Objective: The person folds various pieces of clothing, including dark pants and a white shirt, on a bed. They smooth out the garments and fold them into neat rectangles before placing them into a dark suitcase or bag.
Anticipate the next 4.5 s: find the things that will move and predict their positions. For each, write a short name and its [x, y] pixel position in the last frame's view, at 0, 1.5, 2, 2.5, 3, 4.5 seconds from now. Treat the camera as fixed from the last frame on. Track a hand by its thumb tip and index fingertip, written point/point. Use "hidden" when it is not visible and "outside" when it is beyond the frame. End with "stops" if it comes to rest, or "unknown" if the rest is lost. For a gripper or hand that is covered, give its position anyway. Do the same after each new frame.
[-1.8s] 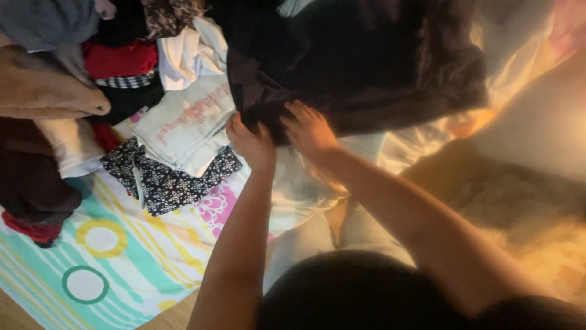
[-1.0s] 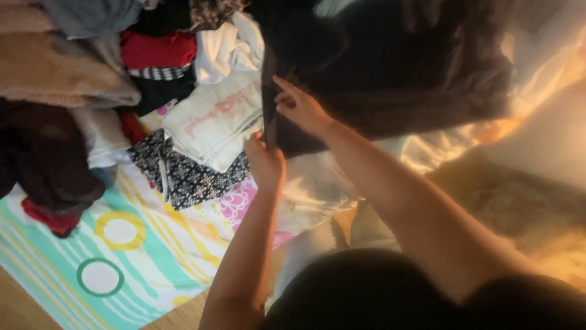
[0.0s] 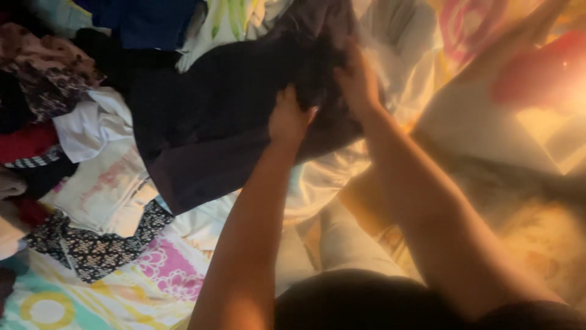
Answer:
dark garment: [261, 115] [257, 121] [267, 126] [268, 114] [266, 117] [270, 120]
left hand: [311, 105]/[291, 80] [308, 149]/[305, 136] [251, 108]/[252, 91] [244, 106]/[251, 92] [233, 95]/[237, 84] [147, 150]/[149, 150]
right hand: [341, 68]/[350, 46] [360, 121]/[361, 112] [290, 133]/[280, 126] [256, 135]/[244, 117] [251, 127]/[241, 112] [196, 188]/[182, 176]

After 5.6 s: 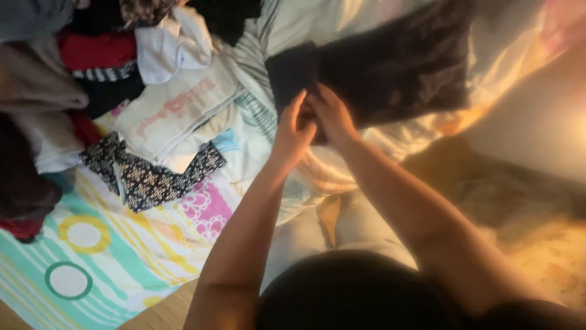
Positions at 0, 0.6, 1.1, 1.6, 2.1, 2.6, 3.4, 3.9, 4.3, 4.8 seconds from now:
dark garment: [375, 75] [381, 70] [420, 53] [413, 59] [451, 55] [375, 76] [412, 72] [379, 89] [320, 122] [322, 138]
left hand: [308, 123]/[300, 93] [306, 115]/[294, 106] [403, 120]/[403, 90] [381, 94]/[361, 81] [453, 133]/[463, 113] [356, 132]/[346, 119] [378, 109]/[352, 96] [343, 123]/[324, 111] [289, 159]/[270, 147] [221, 128]/[216, 114]
right hand: [309, 101]/[312, 89] [359, 96]/[355, 78] [401, 78]/[397, 66] [452, 68]/[448, 61] [442, 68]/[427, 73] [408, 99]/[409, 90] [444, 92]/[443, 79] [420, 91]/[412, 76] [366, 122]/[366, 115] [270, 166]/[262, 153]

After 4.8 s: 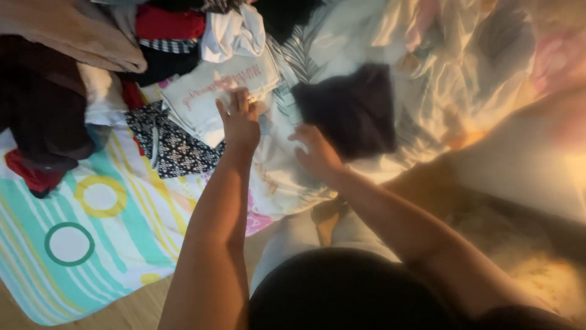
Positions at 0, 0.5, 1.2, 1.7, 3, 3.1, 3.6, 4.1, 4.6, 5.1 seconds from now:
white shirt with pink print: [220, 90] [220, 84] [299, 125] [391, 182] [459, 161] [441, 159] [393, 144] [376, 117] [359, 121] [361, 122]
left hand: [253, 115]/[251, 102] [271, 100]/[263, 80] [278, 85]/[269, 57] [371, 112]/[381, 83] [372, 99]/[390, 88] [371, 93]/[390, 78] [355, 98]/[343, 88] [358, 166]/[350, 154] [324, 133]/[327, 129] [342, 112]/[335, 103]
right hand: [298, 150]/[294, 137] [295, 148]/[290, 137] [322, 104]/[316, 84] [412, 100]/[405, 75] [487, 92]/[488, 66] [483, 93]/[486, 74] [467, 80]/[473, 70] [444, 92]/[447, 84] [398, 127]/[396, 120] [359, 155]/[352, 156]

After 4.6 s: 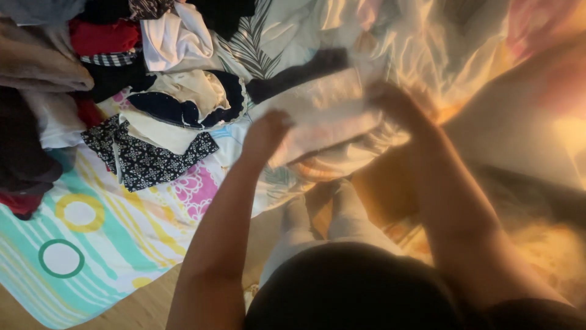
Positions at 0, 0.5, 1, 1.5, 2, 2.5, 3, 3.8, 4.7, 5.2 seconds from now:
dark garment: [298, 78] [298, 78] [298, 78] [298, 78] [298, 78] [303, 112] [306, 113] [389, 64] [381, 95] [381, 95]
white shirt with pink print: [319, 115] [321, 115] [319, 113] [333, 130] [308, 116] [309, 120] [306, 118] [379, 89] [385, 98] [385, 98]
left hand: [287, 129]/[291, 124] [306, 104]/[298, 95] [288, 105]/[284, 95] [286, 103]/[285, 78] [297, 140]/[282, 128] [298, 132]/[275, 130] [296, 141]/[274, 139] [377, 117]/[363, 91] [330, 108]/[319, 79] [220, 127]/[217, 110]
right hand: [369, 112]/[366, 104] [334, 144]/[328, 145] [341, 115]/[333, 112] [347, 88]/[339, 75] [338, 124]/[343, 116] [331, 127]/[356, 102] [333, 124]/[342, 110] [403, 99]/[421, 68] [333, 111]/[325, 76] [261, 149]/[251, 122]

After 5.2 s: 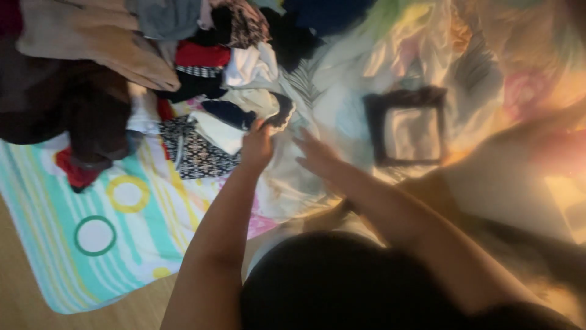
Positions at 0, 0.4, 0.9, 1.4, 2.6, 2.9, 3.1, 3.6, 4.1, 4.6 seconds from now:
cream blouse with navy collar: [243, 117] [276, 143] [319, 129] [295, 146] [299, 128] [275, 191] [270, 171] [292, 140] [301, 135] [297, 134]
left hand: [268, 138]/[269, 124] [266, 122]/[274, 104] [292, 143]/[290, 133] [264, 96]/[271, 59] [262, 122]/[273, 117] [288, 129]/[303, 124] [262, 121]/[279, 118] [257, 110]/[265, 106] [262, 135]/[262, 110] [237, 119]/[241, 105]
right hand: [300, 161]/[294, 138] [286, 112]/[291, 90] [376, 86]/[369, 89] [340, 110]/[345, 64] [329, 105]/[329, 74] [298, 157]/[290, 101] [302, 147]/[305, 124] [329, 117]/[329, 63] [339, 113]/[345, 90] [350, 105]/[357, 81]

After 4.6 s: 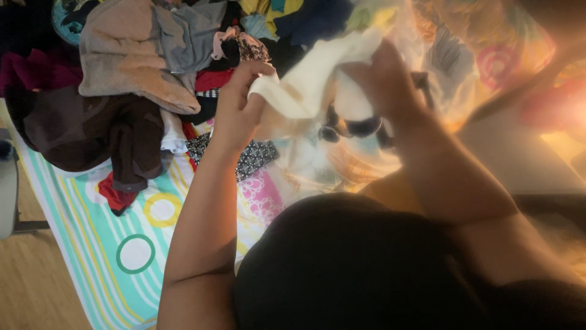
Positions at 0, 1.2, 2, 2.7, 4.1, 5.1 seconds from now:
cream blouse with navy collar: [311, 92] [298, 52] [300, 135] [296, 132] [273, 131] [271, 126]
left hand: [264, 86]/[265, 73] [239, 63]/[226, 35] [264, 176]/[264, 176] [318, 177]/[321, 172] [205, 171]/[197, 171] [221, 172]/[223, 167]
right hand: [348, 62]/[350, 45] [355, 101]/[341, 84] [357, 167]/[346, 156] [366, 153]/[363, 144] [224, 114]/[213, 106] [265, 170]/[253, 161]

